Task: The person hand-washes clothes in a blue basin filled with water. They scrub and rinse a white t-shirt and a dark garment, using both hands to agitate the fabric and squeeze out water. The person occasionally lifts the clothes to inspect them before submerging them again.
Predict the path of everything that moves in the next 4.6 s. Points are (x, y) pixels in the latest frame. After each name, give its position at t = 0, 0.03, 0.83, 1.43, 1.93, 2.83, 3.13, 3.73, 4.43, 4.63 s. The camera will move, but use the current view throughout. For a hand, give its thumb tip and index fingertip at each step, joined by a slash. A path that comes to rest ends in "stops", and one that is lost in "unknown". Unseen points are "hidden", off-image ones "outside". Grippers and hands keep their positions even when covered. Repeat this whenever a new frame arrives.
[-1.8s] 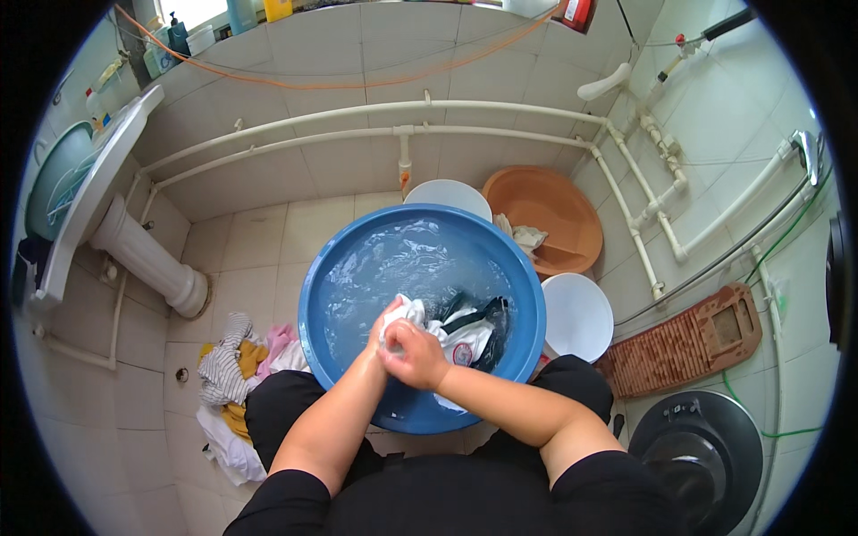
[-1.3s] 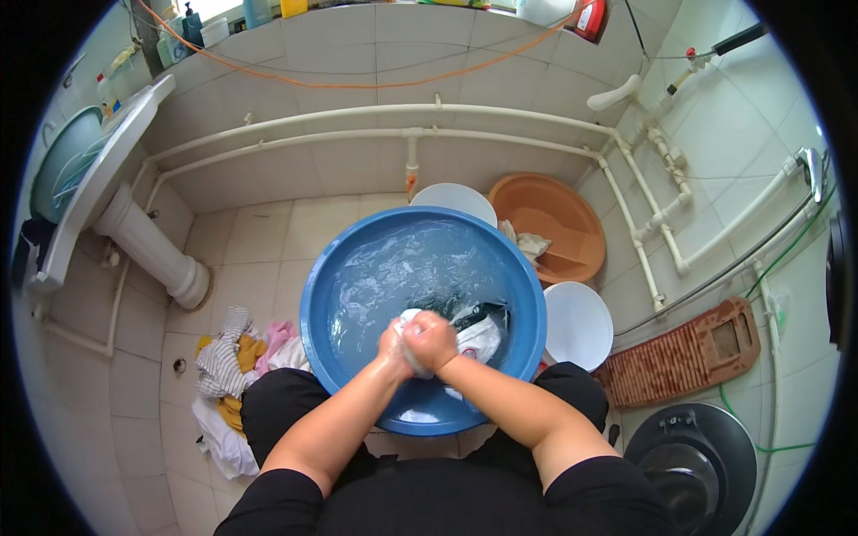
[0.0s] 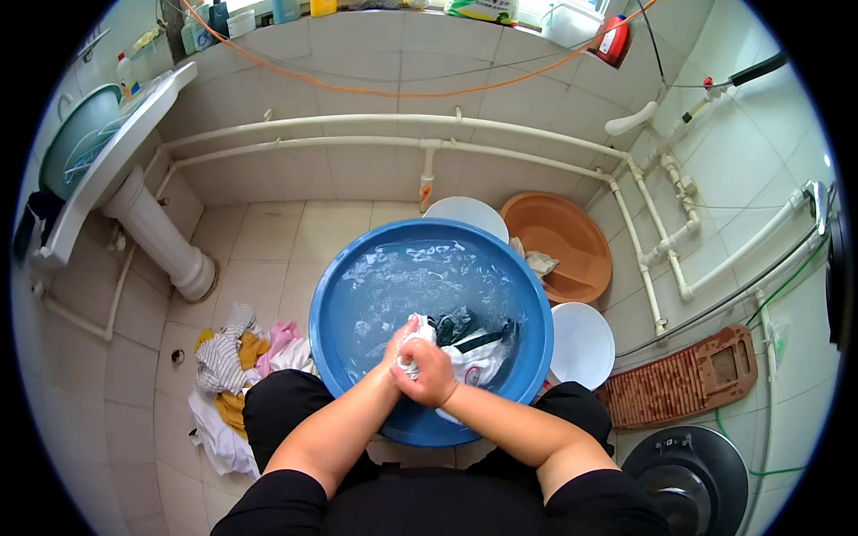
white t-shirt with dark green sleeves and collar: (459, 347) (462, 348) (468, 349) (445, 340) (457, 352) (419, 320) (410, 317) (416, 315) (412, 308) (411, 307)
left hand: (406, 318)/(424, 322) (412, 319)/(430, 324) (412, 321)/(426, 327) (410, 311)/(420, 317) (423, 332)/(439, 335) (418, 331)/(404, 314) (450, 350)/(448, 343) (414, 330)/(411, 332) (420, 320)/(427, 331) (420, 306)/(447, 326)
right hand: (399, 357)/(408, 353) (406, 350)/(416, 347) (417, 330)/(424, 327) (453, 315)/(463, 309) (428, 324)/(435, 331) (466, 326)/(476, 322) (449, 289)/(445, 302) (462, 328)/(468, 323) (452, 328)/(475, 320) (403, 366)/(413, 351)

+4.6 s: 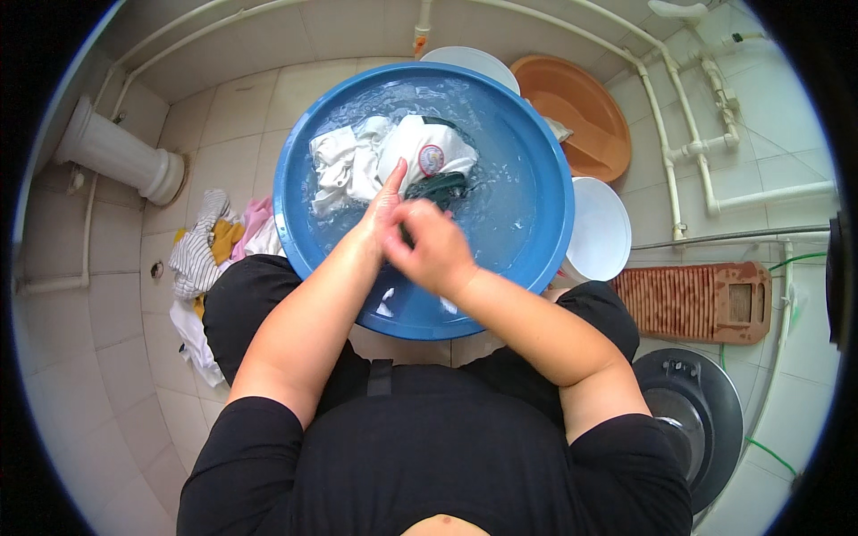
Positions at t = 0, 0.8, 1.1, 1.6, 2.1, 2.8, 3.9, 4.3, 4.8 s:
white t-shirt with dark green sleeves and collar: (397, 163) (398, 164) (393, 169) (388, 163) (396, 173) (392, 170) (413, 184) (426, 199) (427, 204)
left hand: (410, 163)/(443, 188) (395, 173)/(405, 172) (397, 186)/(403, 182) (399, 180)/(423, 187) (397, 182)/(419, 186) (391, 174)/(418, 190) (397, 200)/(385, 182) (434, 248)/(432, 243) (402, 196)/(400, 192)
right hand: (388, 240)/(400, 219) (462, 170)/(474, 179) (473, 179)/(481, 186) (396, 215)/(406, 216) (460, 173)/(480, 172) (354, 259)/(364, 242) (464, 182)/(474, 175) (437, 187)/(435, 170) (450, 177)/(447, 166)

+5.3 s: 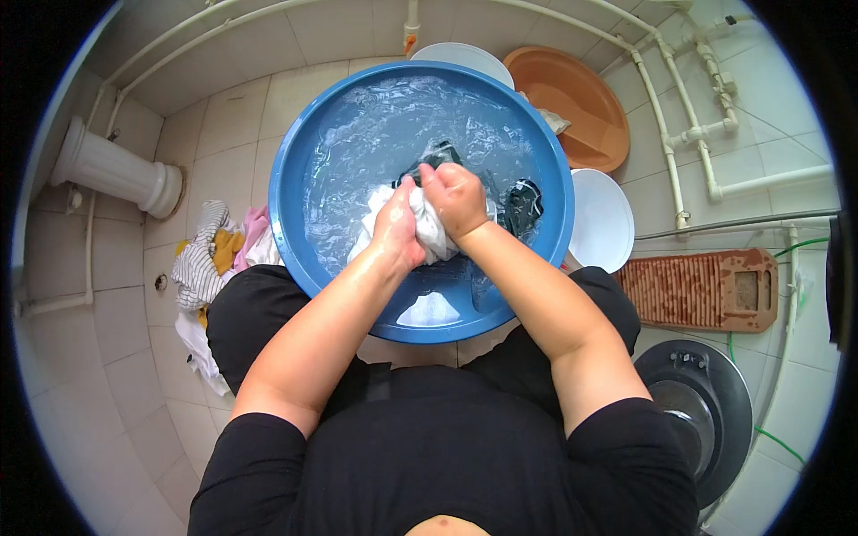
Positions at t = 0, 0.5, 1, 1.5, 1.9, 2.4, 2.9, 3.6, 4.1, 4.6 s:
white t-shirt with dark green sleeves and collar: (429, 221) (468, 213) (425, 195) (450, 200) (426, 248) (430, 217) (445, 201) (426, 206) (456, 218) (460, 221)
left hand: (402, 176)/(432, 183) (392, 179)/(407, 195) (365, 161)/(383, 159) (415, 214)/(422, 211) (406, 247)/(405, 213) (401, 223)/(384, 217) (423, 211)/(415, 182) (362, 166)/(399, 169) (398, 189)/(422, 192) (390, 186)/(410, 195)
right hand: (410, 183)/(427, 199) (399, 201)/(407, 215) (469, 152)/(467, 160) (480, 161)/(476, 164) (442, 204)/(433, 185) (471, 188)/(471, 171) (463, 134)/(452, 150) (414, 189)/(408, 185) (397, 211)/(411, 211) (391, 218)/(398, 211)

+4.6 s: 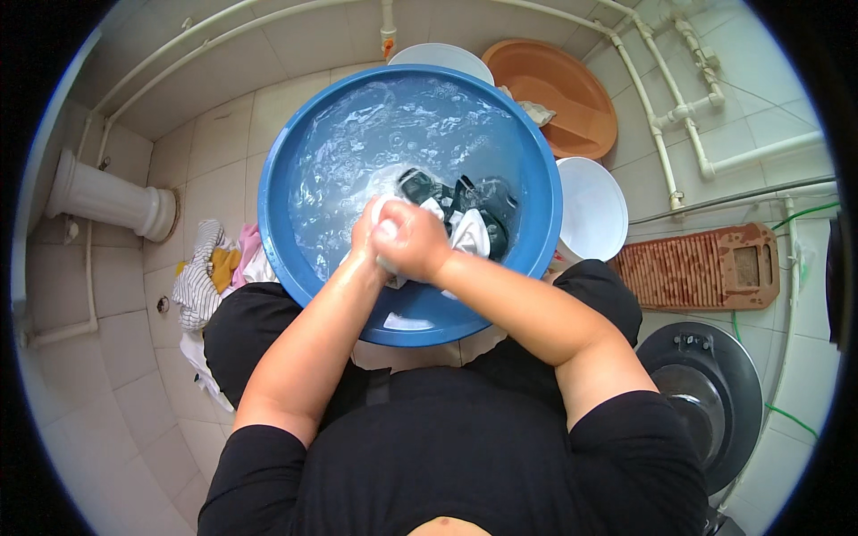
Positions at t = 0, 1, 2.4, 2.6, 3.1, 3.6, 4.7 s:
white t-shirt with dark green sleeves and collar: (449, 221) (437, 223) (420, 213) (452, 209) (444, 223) (424, 213) (414, 224)
left hand: (378, 192)/(398, 199) (376, 186)/(394, 193) (367, 179)/(392, 180) (369, 185)/(400, 176) (384, 195)/(405, 197) (373, 190)/(376, 184) (379, 191)/(386, 196)
right hand: (379, 224)/(386, 216) (356, 264)/(373, 242) (434, 180)/(454, 179) (361, 232)/(376, 221) (357, 234)/(372, 238) (448, 183)/(465, 175) (388, 246)/(386, 228)

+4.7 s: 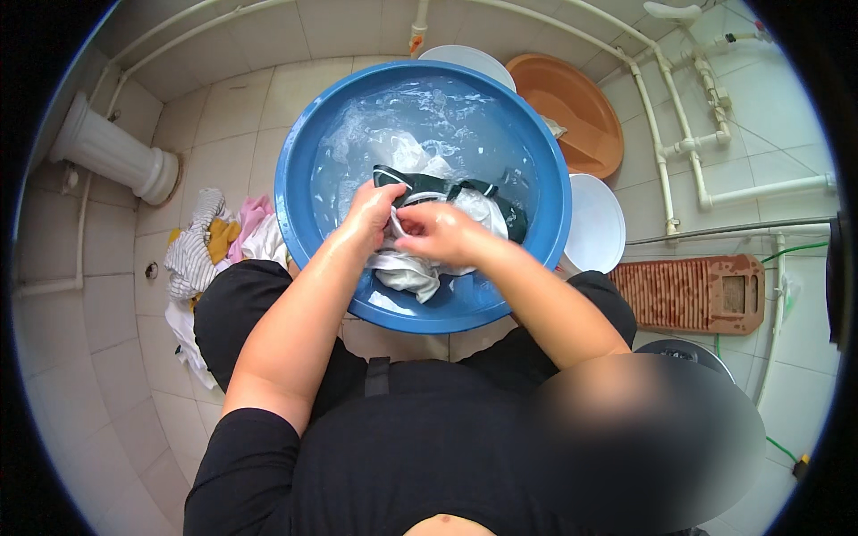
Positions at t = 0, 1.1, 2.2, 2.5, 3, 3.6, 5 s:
white t-shirt with dark green sleeves and collar: (432, 214) (427, 215) (418, 216) (420, 220) (429, 221) (438, 217) (420, 198)
left hand: (401, 178)/(406, 184) (416, 176)/(436, 188) (397, 178)/(404, 174) (429, 187)/(446, 193) (403, 177)/(411, 179) (398, 174)/(411, 180) (411, 172)/(421, 181)
right hand: (406, 232)/(405, 215) (428, 193)/(437, 200) (410, 184)/(422, 186) (429, 176)/(435, 191) (477, 169)/(493, 169) (377, 238)/(388, 229) (365, 251)/(374, 236)

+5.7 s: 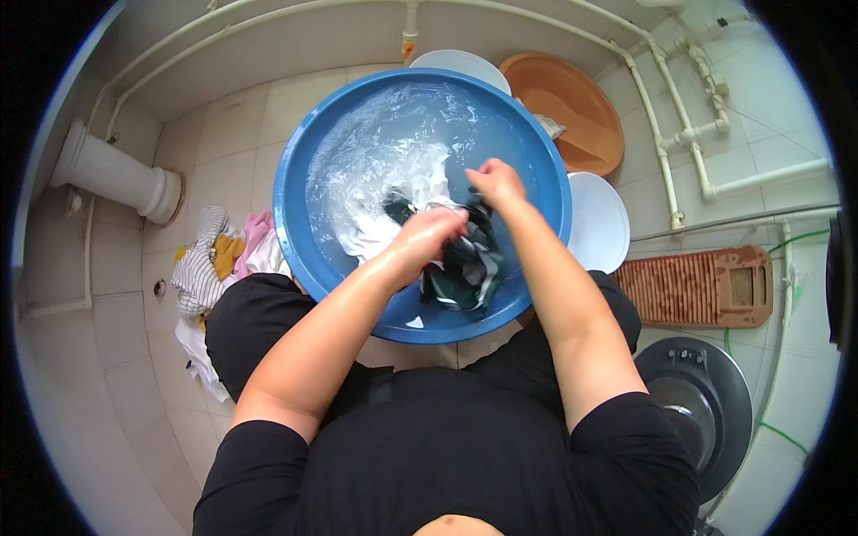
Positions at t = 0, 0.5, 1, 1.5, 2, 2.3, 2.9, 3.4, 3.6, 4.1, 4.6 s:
white t-shirt with dark green sleeves and collar: (418, 228) (416, 247) (434, 233) (429, 224) (419, 217) (436, 223) (441, 221) (467, 232) (468, 228) (478, 221) (437, 194)
left hand: (462, 215)/(468, 228) (359, 166)/(364, 165) (381, 168)/(410, 185) (385, 193)/(410, 189) (391, 214)/(363, 178) (400, 229)/(372, 218) (409, 221)/(397, 212) (412, 187)/(426, 192) (417, 196)/(436, 203) (402, 207)/(419, 207) (383, 175)/(359, 155)
right hand: (468, 172)/(481, 178) (390, 194)/(384, 201) (360, 274)/(366, 254) (381, 220)/(393, 224) (439, 197)/(447, 180) (456, 170)/(454, 177) (454, 194)/(472, 172) (387, 267)/(399, 253) (430, 197)/(440, 206) (397, 213)/(409, 216) (466, 164)/(483, 147)

